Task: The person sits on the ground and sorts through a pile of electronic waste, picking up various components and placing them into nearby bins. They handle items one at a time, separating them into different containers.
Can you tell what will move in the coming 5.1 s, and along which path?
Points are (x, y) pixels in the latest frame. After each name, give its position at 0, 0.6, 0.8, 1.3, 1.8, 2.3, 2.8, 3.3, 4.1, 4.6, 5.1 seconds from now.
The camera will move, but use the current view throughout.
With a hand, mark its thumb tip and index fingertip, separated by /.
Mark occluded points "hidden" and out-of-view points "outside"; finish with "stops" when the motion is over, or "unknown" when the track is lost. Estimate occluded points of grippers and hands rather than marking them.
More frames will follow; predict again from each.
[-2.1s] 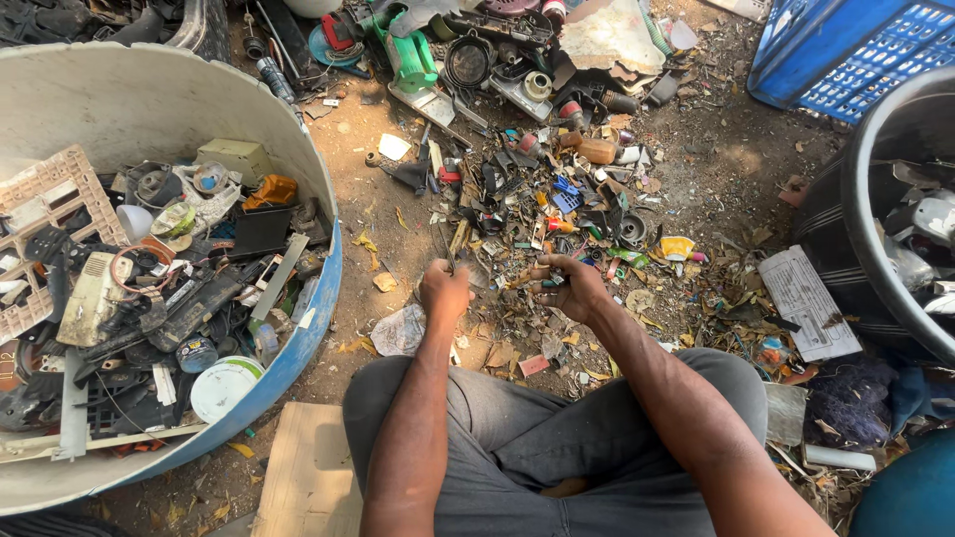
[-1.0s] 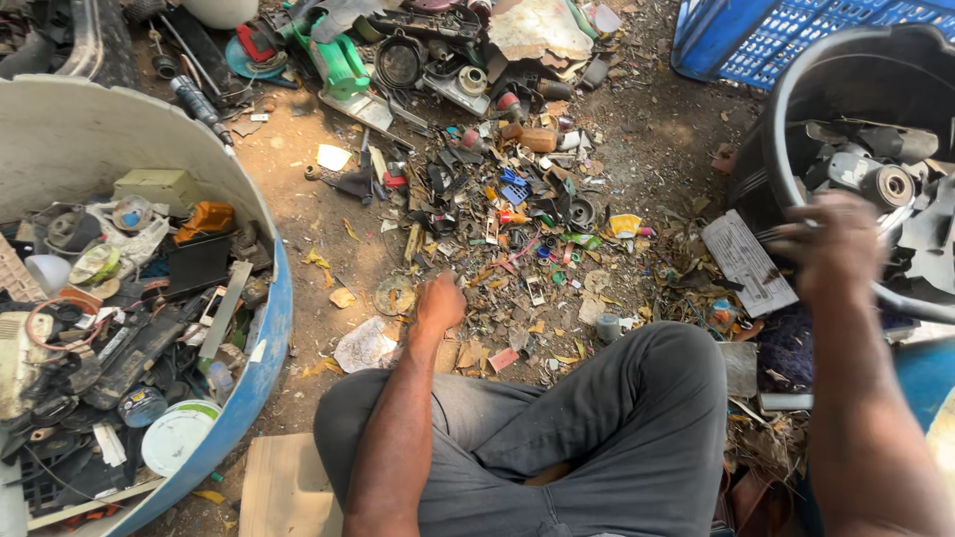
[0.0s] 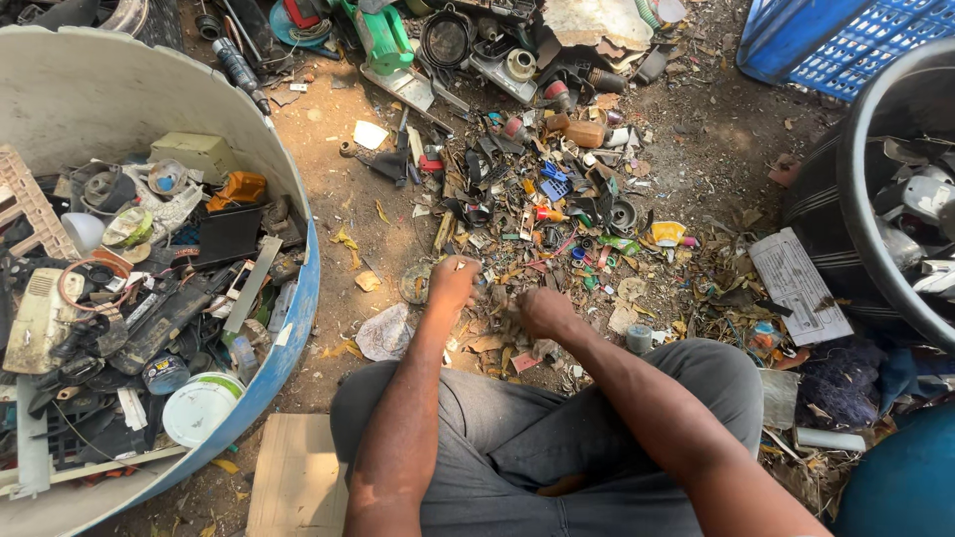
left hand: (480, 269)/(479, 269) (469, 294)/(470, 291) (474, 279)/(475, 257) (457, 261)/(461, 270) (475, 252)/(474, 256) (471, 246)/(471, 244) (484, 310)/(484, 314) (483, 266)/(485, 265) (476, 235)/(479, 230) (506, 315)/(499, 318) (486, 269)/(480, 276)
right hand: (512, 310)/(529, 320) (534, 270)/(536, 260) (524, 259)/(529, 259) (535, 242)/(531, 249) (501, 295)/(503, 294) (518, 264)/(522, 265) (529, 260)/(526, 257) (521, 314)/(523, 315) (558, 326)/(556, 326) (537, 286)/(540, 291) (519, 335)/(519, 331)

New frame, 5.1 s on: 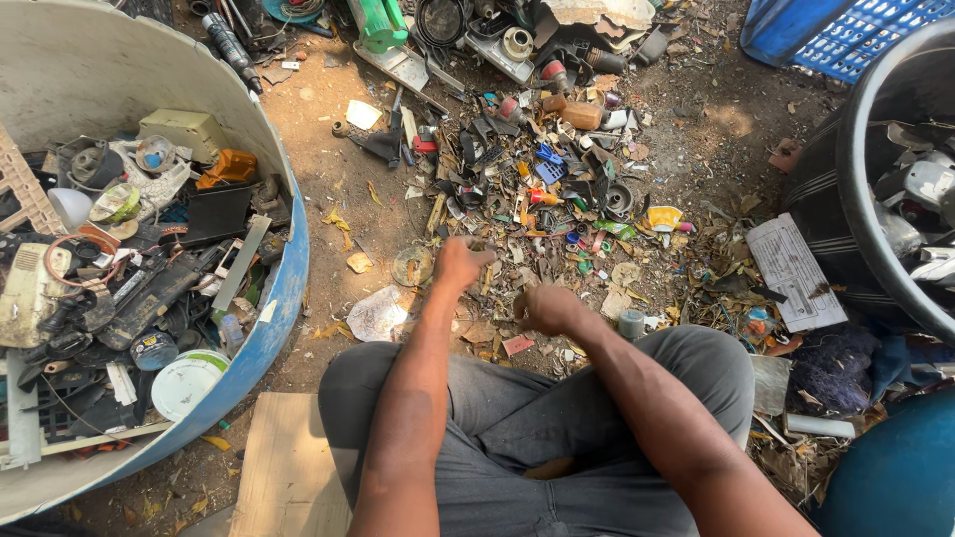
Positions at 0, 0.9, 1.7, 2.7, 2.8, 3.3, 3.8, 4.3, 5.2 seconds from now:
pink-red rectangular plastic piece: (518, 345) (499, 289) (528, 268) hidden hidden hidden (173, 236) stops
dirty compact disc: (412, 267) (412, 267) (412, 267) (412, 267) (412, 267) (412, 267) hidden hidden (560, 267)
flat tan stick: (436, 213) (436, 213) (436, 213) (390, 184) (384, 179) hidden hidden hidden hidden
left hand: (490, 256)/(484, 262) (482, 267)/(469, 277) (417, 243)/(400, 261) (393, 191)/(401, 177) (399, 183)/(411, 182) (500, 244)/(499, 244) (310, 215)/(342, 197) (419, 271)/(402, 250) (461, 258)/(448, 240)
right hand: (520, 323)/(521, 319) (489, 262)/(482, 265) (518, 244)/(513, 247) (483, 233)/(486, 235) (466, 232)/(475, 228) (514, 233)/(503, 242) (352, 123)/(368, 89) (446, 297)/(460, 287) (582, 264)/(589, 233)

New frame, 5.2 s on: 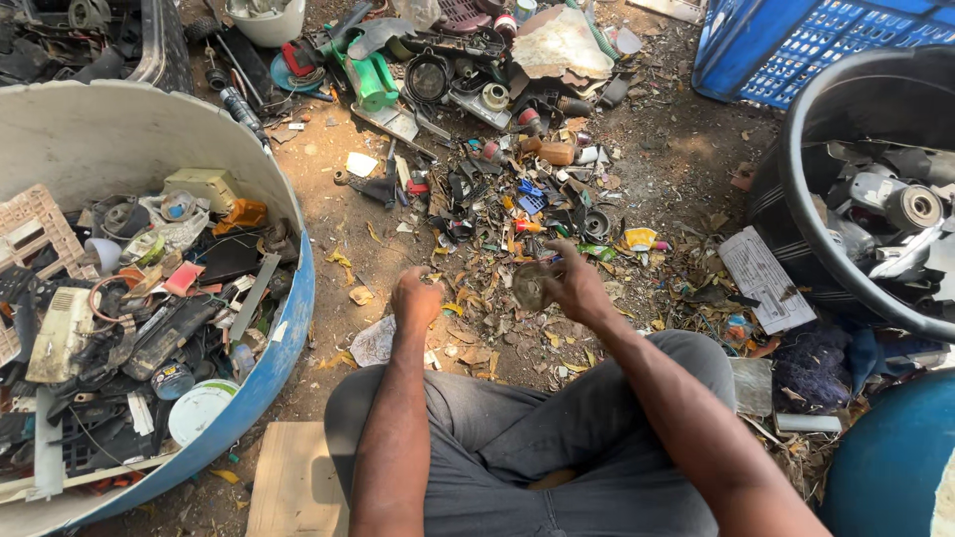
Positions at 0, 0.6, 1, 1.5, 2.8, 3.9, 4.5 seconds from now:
crumpled white plastic sheet: (373, 343) (385, 342) (490, 318) (487, 309) (80, 351) stops
thin red wire: hidden hidden hidden hidden hidden (516, 265) (494, 271)
left hand: (440, 286)/(426, 270) (379, 295)/(334, 311) (432, 274)/(419, 294) (467, 295)/(464, 297) (457, 254)/(441, 237) (481, 276)/(475, 270) (477, 282)/(477, 273)
right hand: (551, 280)/(554, 251) (715, 239)/(735, 207) (509, 319)/(509, 291) (479, 345)/(473, 339) (487, 315)/(488, 288) (503, 287)/(497, 295) (492, 285)/(494, 272)

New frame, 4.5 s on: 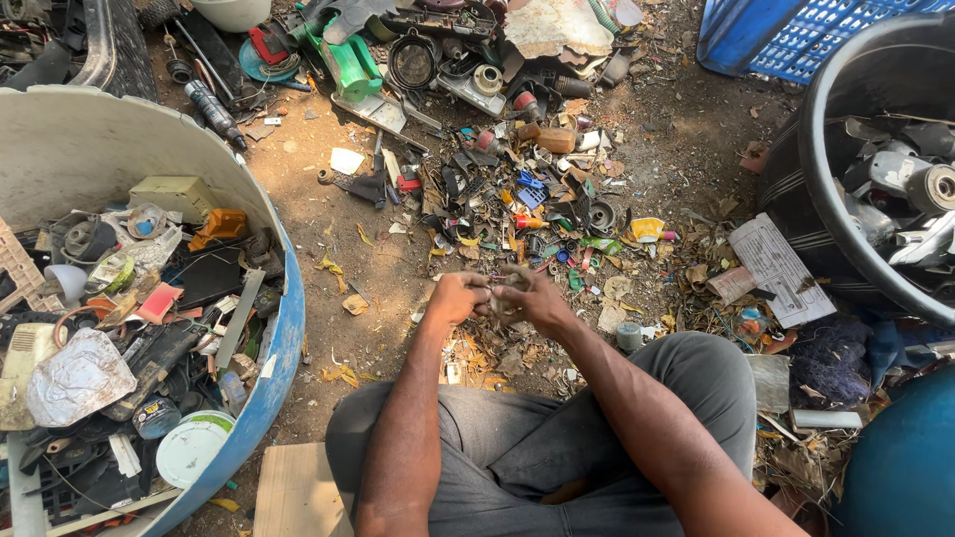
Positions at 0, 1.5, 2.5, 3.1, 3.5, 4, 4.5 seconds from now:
thin red wire: (504, 279) (472, 346) stops
left hand: (486, 290)/(486, 280) (470, 267)/(478, 281) (493, 290)/(490, 285) (391, 311)/(384, 296) (394, 297)/(394, 286) (395, 287)/(396, 290) (377, 305)/(372, 292)
right hand: (502, 294)/(504, 278) (494, 283)/(500, 272) (573, 275)/(569, 273) (569, 295)/(562, 296) (585, 287)/(578, 278) (581, 285)/(576, 275) (573, 274)/(576, 263)

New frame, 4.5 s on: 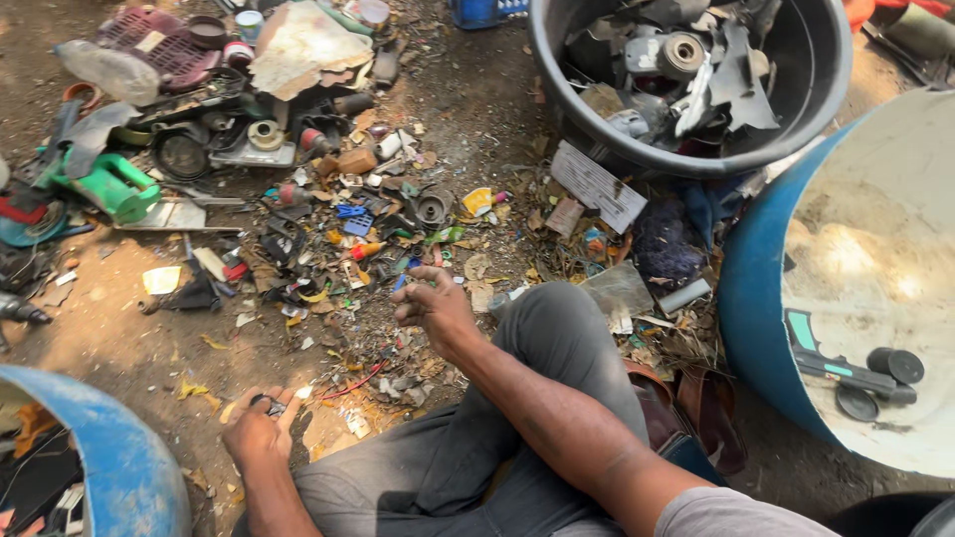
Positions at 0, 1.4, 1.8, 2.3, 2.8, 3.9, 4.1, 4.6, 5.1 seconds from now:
left hand: (265, 398)/(256, 387) (307, 359)/(315, 354) (305, 357)/(310, 351) (297, 364)/(301, 361) (262, 364)/(270, 358) (303, 340)/(314, 342) (313, 338)/(327, 337) stops
right hand: (411, 286)/(413, 273) (414, 310)/(406, 303) (400, 338)/(391, 330) outside/(261, 520) (354, 352)/(344, 318) (403, 297)/(405, 296) (401, 291)/(400, 289) (381, 281)/(385, 276) (374, 286)/(390, 284)

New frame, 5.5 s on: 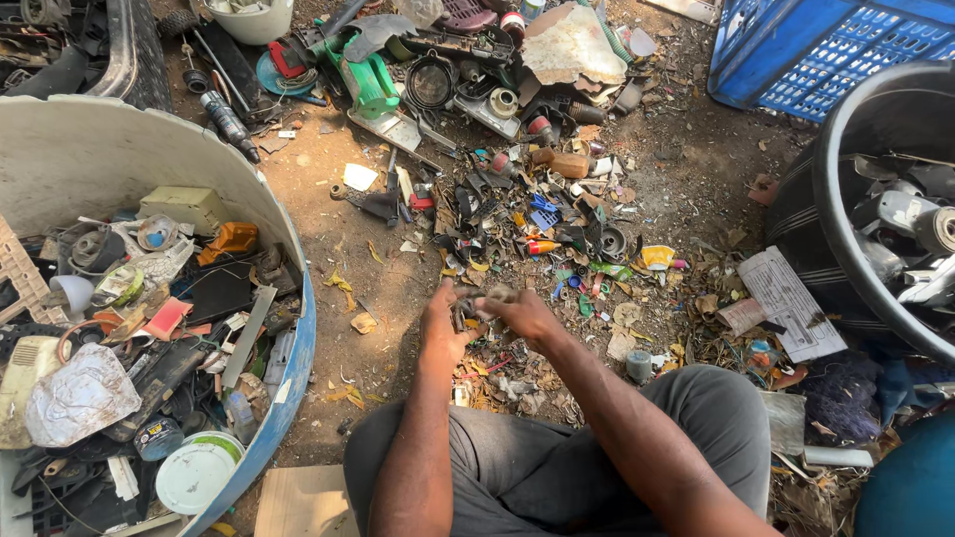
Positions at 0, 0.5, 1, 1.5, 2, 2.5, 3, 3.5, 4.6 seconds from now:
small silver phone casing: (486, 300) (470, 313) (476, 306) (448, 305) (421, 304) (449, 302) (457, 312) (466, 323) (466, 319)
orange and red tube: (543, 246) (535, 261) (529, 268) (522, 276) stops
dark phone keypad piece: hidden hidden hidden (505, 292) (463, 260) hidden hidden hidden hidden
left hand: (448, 284)/(464, 293) (459, 285)/(466, 288) (477, 302)/(477, 284) (493, 305)/(492, 298) (415, 296)/(408, 290) (449, 295)/(441, 282) (449, 296)/(451, 290) (459, 297)/(467, 298) (462, 294)/(467, 293)
right hand: (496, 300)/(498, 302) (539, 293)/(544, 291) (564, 281)/(573, 272) (520, 302)/(513, 306) (457, 266)/(447, 258) (564, 279)/(566, 273) (563, 301)/(573, 303) (567, 300)/(577, 310) (554, 313)/(556, 325)

